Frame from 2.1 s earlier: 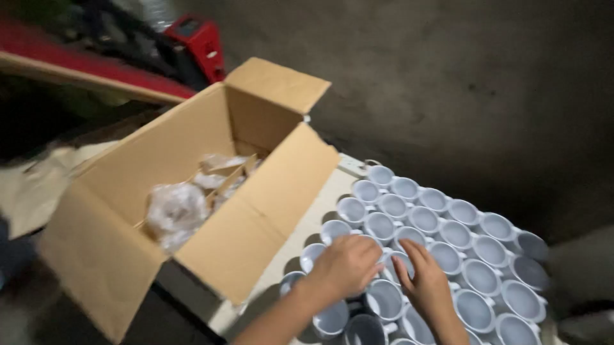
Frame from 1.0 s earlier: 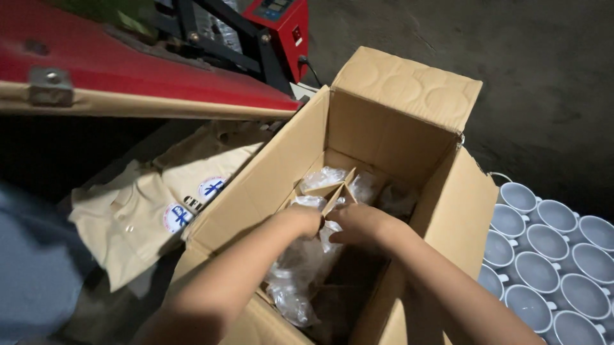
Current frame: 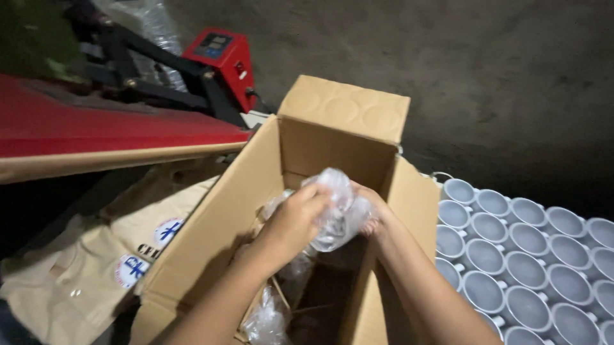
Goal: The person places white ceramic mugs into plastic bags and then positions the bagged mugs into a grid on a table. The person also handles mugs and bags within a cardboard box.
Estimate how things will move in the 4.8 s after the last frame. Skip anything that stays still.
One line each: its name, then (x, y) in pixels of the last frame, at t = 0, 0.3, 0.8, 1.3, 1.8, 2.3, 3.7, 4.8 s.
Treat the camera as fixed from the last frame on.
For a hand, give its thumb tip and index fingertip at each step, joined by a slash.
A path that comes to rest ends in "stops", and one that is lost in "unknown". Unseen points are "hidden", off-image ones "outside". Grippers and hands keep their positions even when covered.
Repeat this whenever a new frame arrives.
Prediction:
clear plastic bag: (336, 211) (388, 185) (489, 238) (521, 302) (525, 301) (502, 293) (519, 254) (523, 270)
white ceramic mug: outside outside outside outside outside outside outside (396, 339)
left hand: (328, 214)/(331, 201) (349, 169)/(362, 180) (419, 184)/(418, 179) (477, 276)/(486, 264) (497, 307)/(482, 272) (469, 287)/(442, 239) (490, 274)/(488, 247) (375, 333)/(383, 311)
right hand: (341, 184)/(330, 180) (441, 206)/(415, 166) (527, 241)/(520, 239) (539, 298)/(532, 274) (531, 290)/(543, 277) (536, 308)/(525, 285) (506, 276)/(518, 257) (528, 277)/(555, 256)

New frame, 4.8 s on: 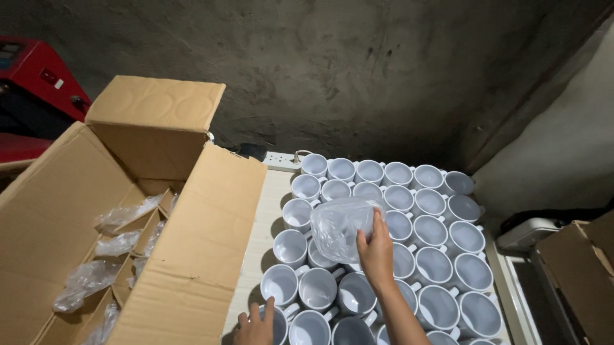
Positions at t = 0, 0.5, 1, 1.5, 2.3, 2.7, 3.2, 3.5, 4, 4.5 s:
clear plastic bag: (342, 228) (334, 232) (349, 225) (350, 203) (373, 232) (395, 242) (384, 245) (383, 254) (392, 249) (416, 251)
white ceramic mug: (272, 326) (281, 318) (315, 248) (363, 241) (432, 278) (441, 292) (421, 301) (419, 298) (436, 300) (463, 297)
left hand: (264, 325)/(272, 300) outside/(281, 285) (331, 269)/(317, 205) (353, 267)/(370, 213) (382, 265)/(381, 261) (400, 280)/(362, 236) (366, 263)/(345, 233) (357, 256)/(342, 228) (371, 265)/(358, 224) (407, 299)/(389, 247)
right hand: (360, 231)/(377, 207) (352, 235)/(367, 211) (355, 240)/(365, 213) (370, 242)/(387, 208) (412, 259)/(429, 234) (414, 275)/(435, 234) (433, 254)/(427, 244) (425, 271)/(426, 255) (413, 273)/(424, 264) (442, 263)/(442, 258)

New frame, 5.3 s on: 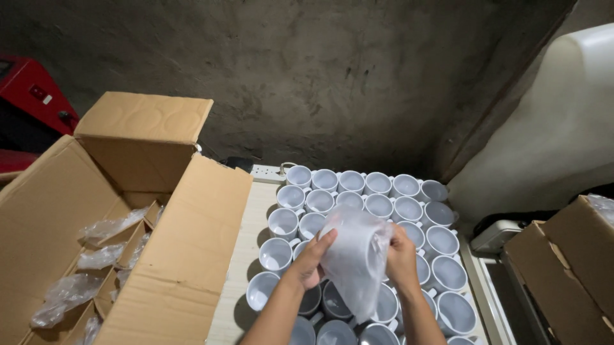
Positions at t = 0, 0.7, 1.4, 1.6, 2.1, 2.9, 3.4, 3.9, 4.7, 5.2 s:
clear plastic bag: (357, 257) (333, 253) (354, 235) (359, 236) (359, 243) (333, 240) (340, 253) (337, 255) (264, 339) (269, 337)
white ceramic mug: (355, 247) (338, 246) (343, 235) (347, 237) (346, 240) (336, 240) (338, 251) (337, 253) (266, 338) (270, 335)
left hand: (333, 231)/(342, 225) (316, 235)/(340, 234) (342, 257)/(337, 248) (350, 247)/(342, 248) (351, 281)/(328, 219) (337, 276)/(319, 236) (342, 283)/(335, 232) (343, 287)/(330, 234) (255, 321)/(264, 311) (254, 321)/(256, 319)
right hand: (371, 238)/(370, 228) (372, 246)/(370, 218) (371, 247)/(365, 246) (371, 250)/(366, 246) (375, 257)/(367, 250) (332, 278)/(336, 252) (343, 248)/(350, 258) (344, 247)/(339, 243) outside outside

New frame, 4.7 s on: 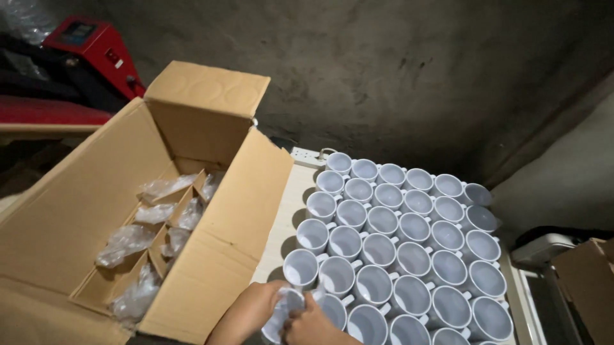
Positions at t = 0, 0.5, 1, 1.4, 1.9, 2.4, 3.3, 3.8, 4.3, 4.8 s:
clear plastic bag: (283, 314) (284, 315) (291, 305) (285, 304) (273, 301) stops
white ceramic mug: (285, 314) (285, 313) (291, 304) (285, 303) (273, 301) stops
clear plastic bag: (126, 244) (126, 244) (126, 244) (126, 244) (126, 244) (140, 249) (143, 254) (134, 209) (286, 183) (360, 235)
left hand: (279, 296)/(287, 288) (271, 297)/(272, 296) (277, 292)/(280, 291) (298, 294)/(296, 284) (182, 218)/(180, 208) (138, 242)/(138, 239) (133, 251)/(138, 247) (103, 188)/(122, 185) (250, 144)/(260, 135) (327, 201)/(331, 202)
right hand: (290, 336)/(296, 334) (285, 337)/(287, 336) (291, 329)/(293, 331) (302, 341)/(295, 323) (240, 245)/(232, 227) (141, 245)/(138, 237) (164, 246)/(156, 240) (162, 210)/(157, 185) (318, 164)/(315, 165) (405, 212)/(398, 217)

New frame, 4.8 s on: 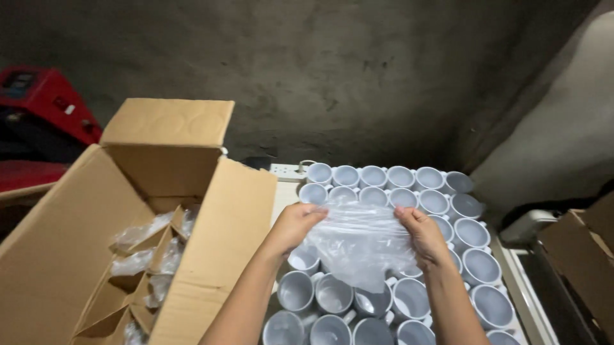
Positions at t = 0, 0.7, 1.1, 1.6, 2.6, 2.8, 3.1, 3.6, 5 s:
clear plastic bag: (363, 241) (357, 244) (364, 265) (352, 252) (317, 247) (328, 246) (330, 244) (329, 242) (369, 224)
white ceramic mug: (330, 333) (330, 333) (330, 333) (330, 333) (330, 333) (328, 324) (328, 325) (321, 334) (385, 236)
left hand: (324, 214)/(328, 214) (352, 255)/(363, 247) (358, 283)/(369, 282) (327, 243)/(313, 224) (296, 244)/(284, 215) (308, 243)/(297, 213) (313, 243)/(301, 210) (315, 242)/(305, 209) (351, 239)/(369, 214)
right hand: (402, 209)/(397, 215) (377, 256)/(371, 235) (388, 244)/(385, 246) (377, 256)/(370, 238) (338, 308)/(346, 294) (334, 313)/(339, 306) (340, 313)/(340, 305) (328, 316)/(325, 307) (399, 229)/(400, 225)

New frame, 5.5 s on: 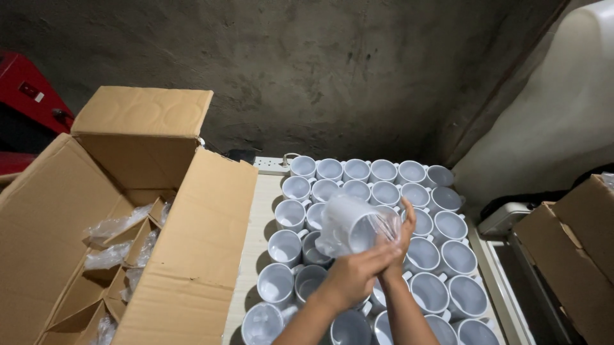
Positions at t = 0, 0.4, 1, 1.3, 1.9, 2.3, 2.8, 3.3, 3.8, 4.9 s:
clear plastic bag: (353, 226) (366, 219) (358, 243) (348, 241) (351, 253) (349, 253) (337, 256) (337, 250) (346, 253) (334, 252)
white ceramic mug: (357, 226) (365, 216) (354, 240) (344, 243) (340, 262) (342, 258) (333, 256) (335, 255) (346, 255) (340, 254)
left hand: (377, 269)/(399, 251) (359, 259)/(356, 245) (320, 222)/(343, 223) (312, 227)/(342, 223) (307, 242)/(338, 236) (310, 243)/(338, 239) (305, 242)/(336, 240) (309, 237)/(336, 230) (318, 240)/(347, 240) (317, 241)/(346, 244)
right hand: (378, 227)/(383, 214) (388, 218)/(377, 204) (375, 215)/(370, 214) (387, 201)/(384, 186) (385, 202)/(380, 215) (368, 223)/(368, 191) (346, 228)/(352, 229) (351, 245)/(341, 235) (365, 230)/(365, 236) (342, 266)/(350, 256)

